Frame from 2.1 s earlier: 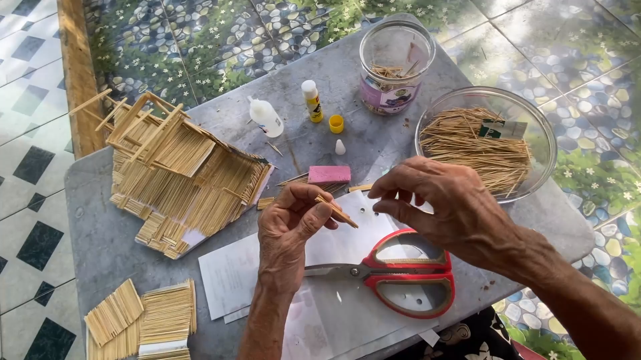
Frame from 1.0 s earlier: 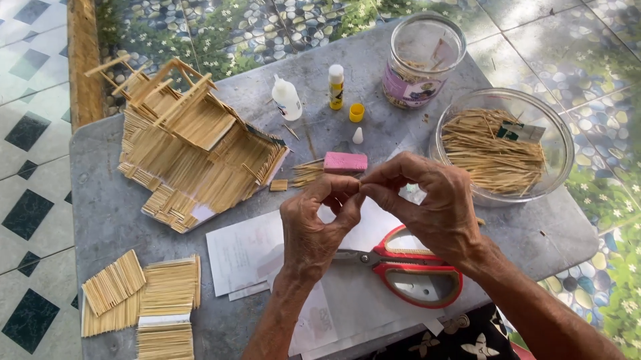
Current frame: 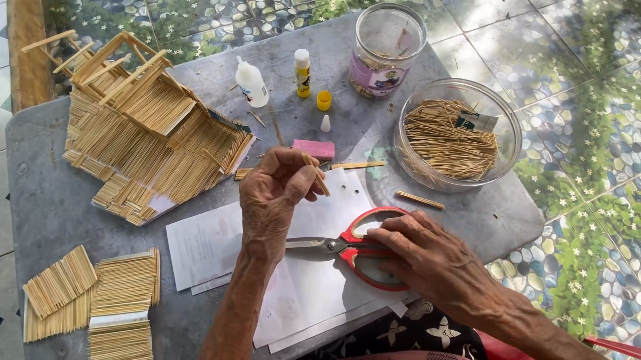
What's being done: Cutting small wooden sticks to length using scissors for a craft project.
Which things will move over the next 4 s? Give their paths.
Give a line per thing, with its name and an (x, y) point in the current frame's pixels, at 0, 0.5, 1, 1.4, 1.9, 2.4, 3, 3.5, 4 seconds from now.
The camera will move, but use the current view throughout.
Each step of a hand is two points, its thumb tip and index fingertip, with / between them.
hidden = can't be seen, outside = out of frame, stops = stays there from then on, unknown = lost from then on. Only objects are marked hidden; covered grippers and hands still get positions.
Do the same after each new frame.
short strip of glued wooden sticks: (317, 176) (323, 179) (338, 188) (360, 207) (357, 209) (358, 204) (350, 187) (344, 181) (338, 178)
short strip of glued wooden sticks: (420, 200) (417, 199) (421, 203) (381, 209) (378, 207) (363, 192) (357, 187) (383, 174) (340, 181)
left hand: (312, 168)/(309, 168) (321, 170)/(323, 164) (335, 180)/(337, 177) (363, 202)/(359, 197) (360, 202)/(360, 195) (369, 200)/(370, 173) (368, 192)/(372, 173) (343, 179)/(356, 169) (337, 179)/(347, 175)
right hand: (382, 264)/(369, 233) (430, 207)/(431, 200) (434, 215)/(433, 215) (395, 216)/(392, 225) (390, 216)/(391, 227) (376, 199)/(374, 206) (370, 186)/(367, 189) (409, 166)/(411, 161) (450, 143)/(457, 138)

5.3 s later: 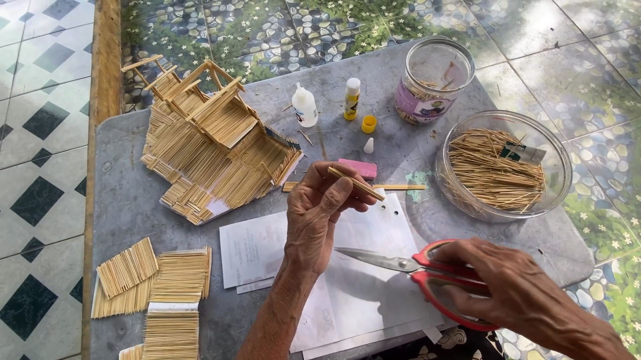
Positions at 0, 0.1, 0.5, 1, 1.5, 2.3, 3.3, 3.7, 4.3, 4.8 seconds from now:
red-handled scissors: (417, 267) (453, 258) (460, 238) (445, 234) (440, 233) (444, 233) (447, 230) (443, 231) (440, 236) (445, 237)
short strip of glued wooden sticks: (356, 183) (354, 183) (365, 188) (375, 192) (375, 192) (377, 191) (369, 191) (371, 192) (374, 195) (378, 191)
left hand: (349, 181)/(353, 176) (346, 181)/(350, 176) (358, 186)/(362, 181) (367, 190)/(373, 186) (366, 189)/(371, 184) (364, 188)/(371, 179) (347, 180)/(351, 180) (350, 179)/(352, 185) (357, 182)/(356, 182) (358, 181)/(367, 182)
right hand: (445, 290)/(433, 264) (478, 290)/(470, 255) (459, 275)/(479, 231) (452, 268)/(466, 224) (442, 271)/(455, 229) (444, 262)/(458, 232) (450, 266)/(472, 223) (446, 262)/(467, 225) (447, 268)/(460, 231) (447, 268)/(461, 236)

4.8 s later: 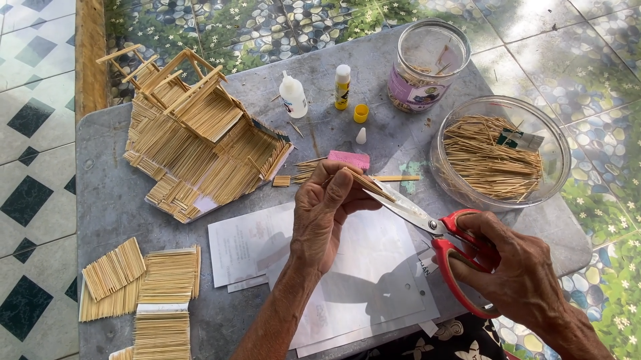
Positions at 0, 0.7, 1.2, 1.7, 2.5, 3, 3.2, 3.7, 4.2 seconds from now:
left hand: (347, 175)/(357, 175) (376, 193)/(379, 192) (345, 177)/(351, 175) (344, 178)/(348, 177) stops
right hand: (442, 260)/(457, 227) (457, 264)/(445, 268) (440, 267)/(453, 229) (439, 269)/(458, 223) (439, 270)/(453, 228) (438, 267)/(450, 230) (438, 267)/(450, 228) (437, 268)/(450, 228) (432, 277)/(446, 230)

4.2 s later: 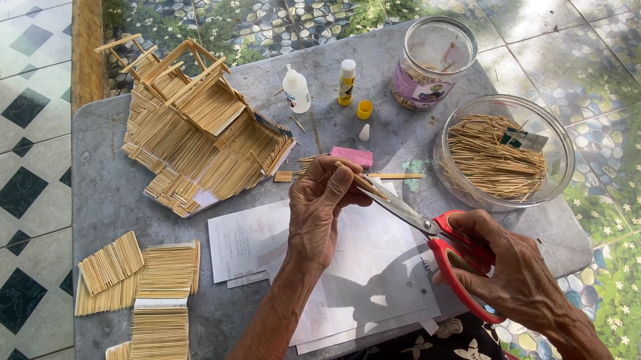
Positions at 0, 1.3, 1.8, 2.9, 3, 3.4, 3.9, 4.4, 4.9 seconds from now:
short strip of glued wooden sticks: (363, 180) (367, 174) (366, 171) (359, 175) (358, 175) (355, 175) (354, 176) (348, 173) (340, 169)
left hand: (347, 171)/(355, 171) (395, 200)/(407, 180) (403, 203)/(410, 187) (353, 171)/(362, 166) (352, 172)/(361, 167) (337, 164)/(353, 168) (337, 163)/(354, 169) (330, 159)/(352, 166) (320, 158)/(339, 157)
right hand: (435, 275)/(450, 229) (440, 257)/(452, 231) (435, 256)/(449, 231) (436, 256)/(446, 236) (439, 258)/(447, 231) (440, 264)/(453, 230) stops

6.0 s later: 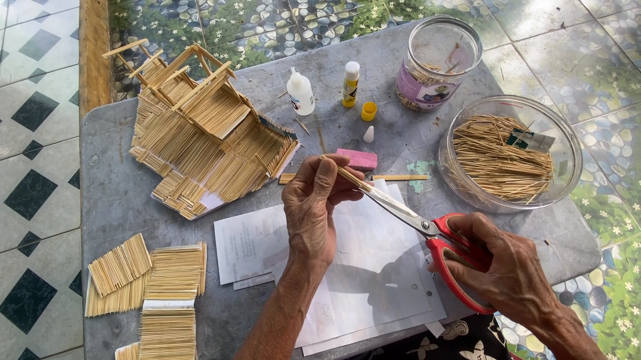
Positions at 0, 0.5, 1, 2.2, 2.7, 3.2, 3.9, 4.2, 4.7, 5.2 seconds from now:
short strip of glued wooden sticks: (347, 174) (347, 174) (350, 175) (340, 153) (332, 162) (349, 167) (347, 173) (347, 174) (348, 158) (343, 163)
left hand: (330, 163)/(345, 162) (332, 164)/(347, 163) (334, 164)/(349, 163) (484, 312)/(466, 216) (478, 307)/(462, 222) (348, 174)/(354, 167) (353, 175)/(356, 180) (342, 168)/(348, 172) (432, 244)/(435, 204) (444, 236)/(448, 214)
right hand: (441, 260)/(447, 230) (440, 261)/(448, 231) (441, 261)/(448, 227) (430, 253)/(434, 229) (432, 261)/(429, 228) (445, 254)/(458, 235) (441, 257)/(441, 233) (441, 260)/(448, 227) (439, 248)/(445, 224) (441, 254)/(447, 227)

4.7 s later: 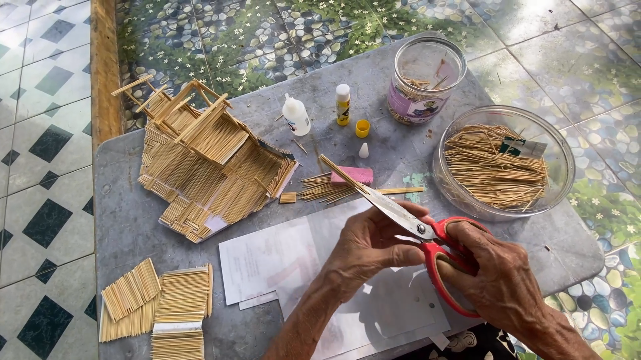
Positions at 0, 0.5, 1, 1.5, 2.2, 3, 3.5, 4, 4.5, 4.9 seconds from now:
short strip of glued wooden sticks: (343, 174) (338, 179) (338, 193) (338, 193) (338, 194) (334, 191) (329, 190) (330, 191) (335, 193) (334, 195)
left hand: (422, 256)/(425, 216) (433, 248)/(438, 225) (335, 190)/(342, 187) (338, 191)/(343, 188) (331, 190)/(336, 186) (326, 187)/(330, 192) (323, 187)/(323, 190) (323, 188)/(324, 192) (327, 188)/(330, 191) (326, 189)/(332, 193)
right hand: (437, 258)/(441, 234) (439, 264)/(443, 237) (435, 267)/(442, 246) (435, 262)/(445, 249) (445, 264)/(445, 239) (448, 257)/(453, 232) (441, 262)/(442, 236) (449, 257)/(454, 235) (448, 263)/(449, 239) (442, 267)/(445, 250)

